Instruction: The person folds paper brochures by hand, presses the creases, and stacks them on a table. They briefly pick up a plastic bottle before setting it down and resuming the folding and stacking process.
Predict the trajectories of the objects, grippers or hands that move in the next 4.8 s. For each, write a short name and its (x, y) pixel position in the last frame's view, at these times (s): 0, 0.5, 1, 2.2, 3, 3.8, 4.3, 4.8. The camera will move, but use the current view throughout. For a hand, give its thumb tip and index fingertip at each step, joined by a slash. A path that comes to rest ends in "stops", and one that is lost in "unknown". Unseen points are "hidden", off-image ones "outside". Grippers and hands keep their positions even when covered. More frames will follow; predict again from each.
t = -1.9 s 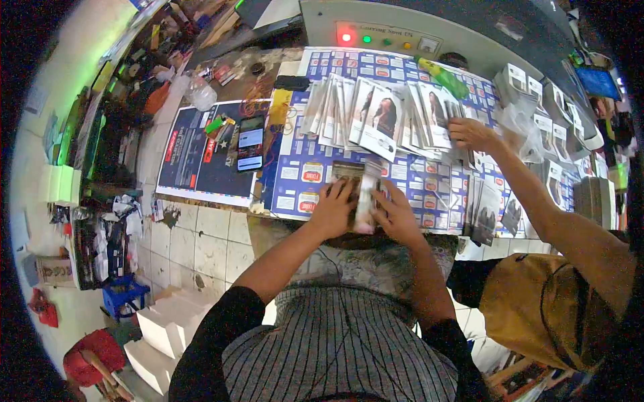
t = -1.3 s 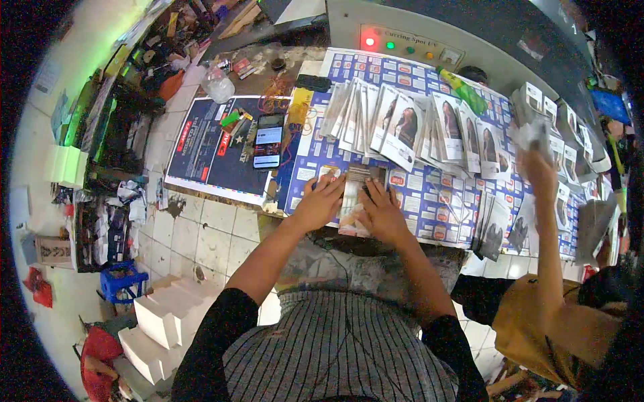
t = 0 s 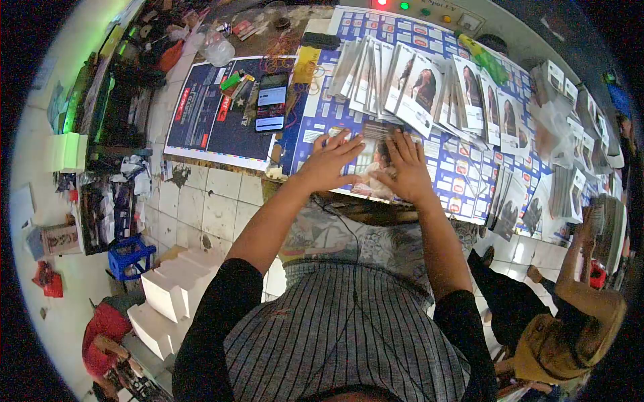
folded paper brochure: (376, 161) (376, 160) (376, 166) (374, 166) (408, 143) (426, 78) stops
folded paper brochure: (509, 206) (509, 206) (509, 206) (509, 206) (509, 206) (418, 165) (384, 155) (388, 171)
clear plastic creasing block: (462, 181) (462, 181) (462, 181) (418, 148) (469, 188) (465, 181) stops
right hand: (375, 170)/(390, 134) (378, 165)/(390, 138) (391, 168)/(402, 146) (427, 158)/(420, 139) (477, 197)/(489, 183) (440, 212)/(452, 192) (400, 191)/(412, 169) (418, 178)/(424, 173)

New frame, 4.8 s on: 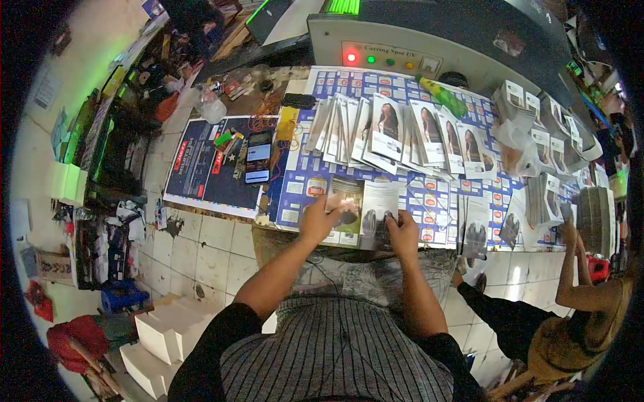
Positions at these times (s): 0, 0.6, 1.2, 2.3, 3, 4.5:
folded paper brochure: (364, 213) (367, 206) (351, 207) stops
clear plastic creasing block: (435, 211) (435, 211) (435, 211) (426, 214) (390, 223) (430, 204)
left hand: (343, 207)/(333, 195) (369, 226)/(370, 198) (329, 207)/(331, 187) (335, 222)/(336, 194) (339, 229)/(346, 199) (365, 244)/(376, 223)
right hand: (388, 214)/(394, 210) (385, 214)/(383, 203) (353, 217)/(355, 194) (416, 212)/(430, 194) (390, 220)/(381, 202) (423, 207)/(432, 188)

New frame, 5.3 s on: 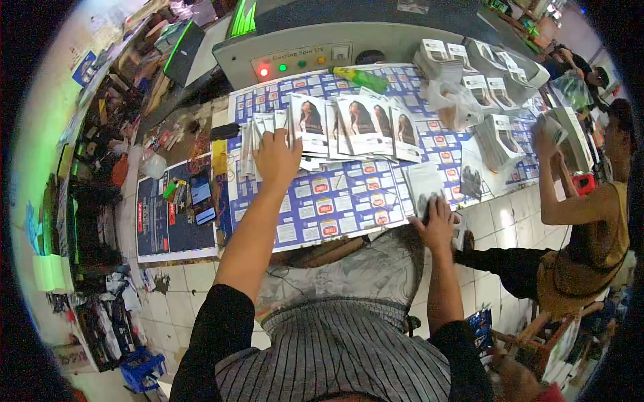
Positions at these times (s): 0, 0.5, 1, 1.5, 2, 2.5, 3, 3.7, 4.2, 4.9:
folded paper brochure: (428, 193) (335, 195) (293, 212) (306, 220) (319, 212) (303, 216) stops
clear plastic creasing block: (401, 191) (401, 191) (401, 191) (401, 191) (401, 191) (401, 191) (401, 191) (401, 191) (401, 191) (371, 189)
left hand: (298, 140)/(285, 132) (338, 213)/(340, 203) (287, 223)/(297, 218) (279, 219)/(276, 212) (317, 228)/(312, 205) (289, 225)/(284, 206) (280, 226)/(276, 207) (286, 234)/(278, 209) (287, 239)/(278, 207) (289, 240)/(285, 208)
right hand: (417, 214)/(436, 196) (348, 226)/(350, 205) (307, 230)/(303, 213) (331, 209)/(334, 206) (345, 200)/(343, 200) (313, 220)/(312, 199) (302, 223)/(300, 201) (303, 223)/(300, 200) (301, 230)/(299, 200) (358, 191)/(362, 172)

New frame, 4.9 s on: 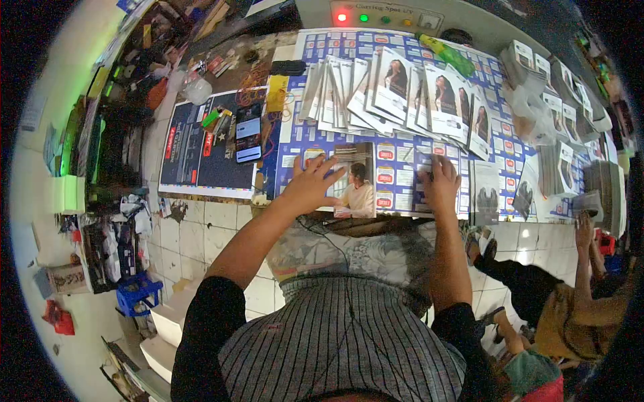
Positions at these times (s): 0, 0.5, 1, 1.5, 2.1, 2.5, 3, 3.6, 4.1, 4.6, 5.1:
folded paper brochure: (354, 180) (354, 181) (354, 181) (347, 166) (372, 136) (365, 79) (377, 83) stops
folded paper brochure: (486, 193) (486, 193) (486, 193) (486, 193) (486, 193) (485, 191) (479, 202) (439, 177) (368, 178) (348, 175) (372, 182)
clear plastic creasing block: (431, 171) (391, 172) (381, 152) (420, 173) (454, 174) stops
left hand: (337, 202)/(343, 166) (337, 201)/(358, 168) (338, 201)/(358, 167) (362, 207)/(366, 169) (355, 123)/(346, 114) (384, 104)/(382, 103) (392, 170)/(385, 176) (399, 193)/(404, 192) (357, 180)/(368, 180) (329, 180)/(355, 175) (345, 184)/(335, 161)
right hand: (423, 171)/(433, 152) (393, 174)/(384, 160) (388, 158)/(379, 141) (417, 186)/(410, 168) (479, 191)/(487, 179) (492, 208)/(501, 196) (461, 228)/(488, 211) (440, 216)/(449, 197) (376, 203)/(394, 173) (365, 200)/(371, 188) (395, 190)/(403, 177)

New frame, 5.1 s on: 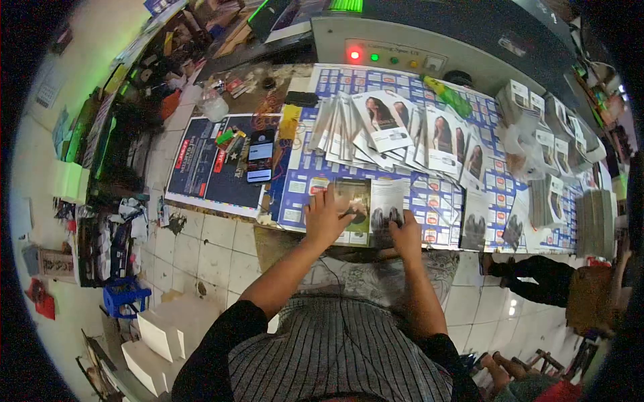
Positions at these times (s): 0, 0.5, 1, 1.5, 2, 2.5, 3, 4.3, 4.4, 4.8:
folded paper brochure: (370, 212) (373, 210) (365, 207) (359, 206) (357, 205) (358, 206) (358, 207) (390, 127) (399, 128) (399, 128)
folded paper brochure: (475, 221) (475, 221) (475, 221) (475, 221) (475, 221) (475, 221) (475, 221) (476, 219) (473, 225) (497, 220)
clear plastic creasing block: (447, 206) (447, 206) (447, 206) (447, 206) (447, 206) (392, 228) (403, 183) (450, 212) stops
left hand: (346, 212)/(338, 190) (367, 228)/(373, 203) (341, 207)/(343, 187) (339, 212)/(345, 191) (341, 215)/(345, 192) (343, 215)/(353, 198) (343, 215)/(353, 197) (379, 136)/(366, 133) (380, 138)/(366, 129) (406, 212)/(401, 201)
right hand: (391, 220)/(399, 209) (400, 209)/(392, 206) (366, 212)/(373, 190) (358, 212)/(363, 190) (379, 206)/(390, 185) (392, 228)/(387, 210) (400, 186)/(396, 168) (466, 233)/(486, 221) (456, 246)/(478, 229) (483, 248)/(490, 231)

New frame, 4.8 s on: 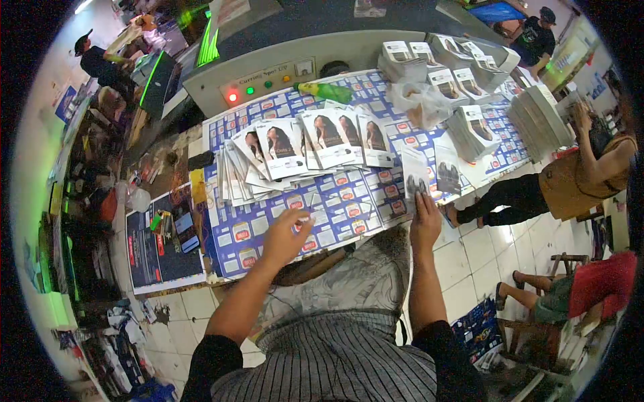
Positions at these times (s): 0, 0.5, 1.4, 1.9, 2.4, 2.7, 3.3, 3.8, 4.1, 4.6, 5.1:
folded paper brochure: (417, 179) (302, 216) (275, 223) (260, 244) (278, 232) (284, 227) (271, 236) stops
left hand: (310, 220)/(304, 213) (294, 226)/(301, 222) (277, 241)/(281, 234) (238, 244)/(257, 229) (271, 240)/(257, 221) (291, 246)/(285, 224) (255, 245)/(250, 228) (258, 250)/(253, 229) (258, 250)/(252, 230) (263, 255)/(252, 230) (267, 259)/(257, 229)
right hand: (416, 212)/(413, 193) (318, 258)/(313, 234) (296, 236)/(303, 210) (277, 245)/(277, 237) (305, 230)/(313, 221) (307, 227)/(306, 220) (278, 240)/(274, 220) (272, 243)/(266, 224) (274, 244)/(266, 224) (273, 243)/(266, 224) (288, 227)/(286, 206)

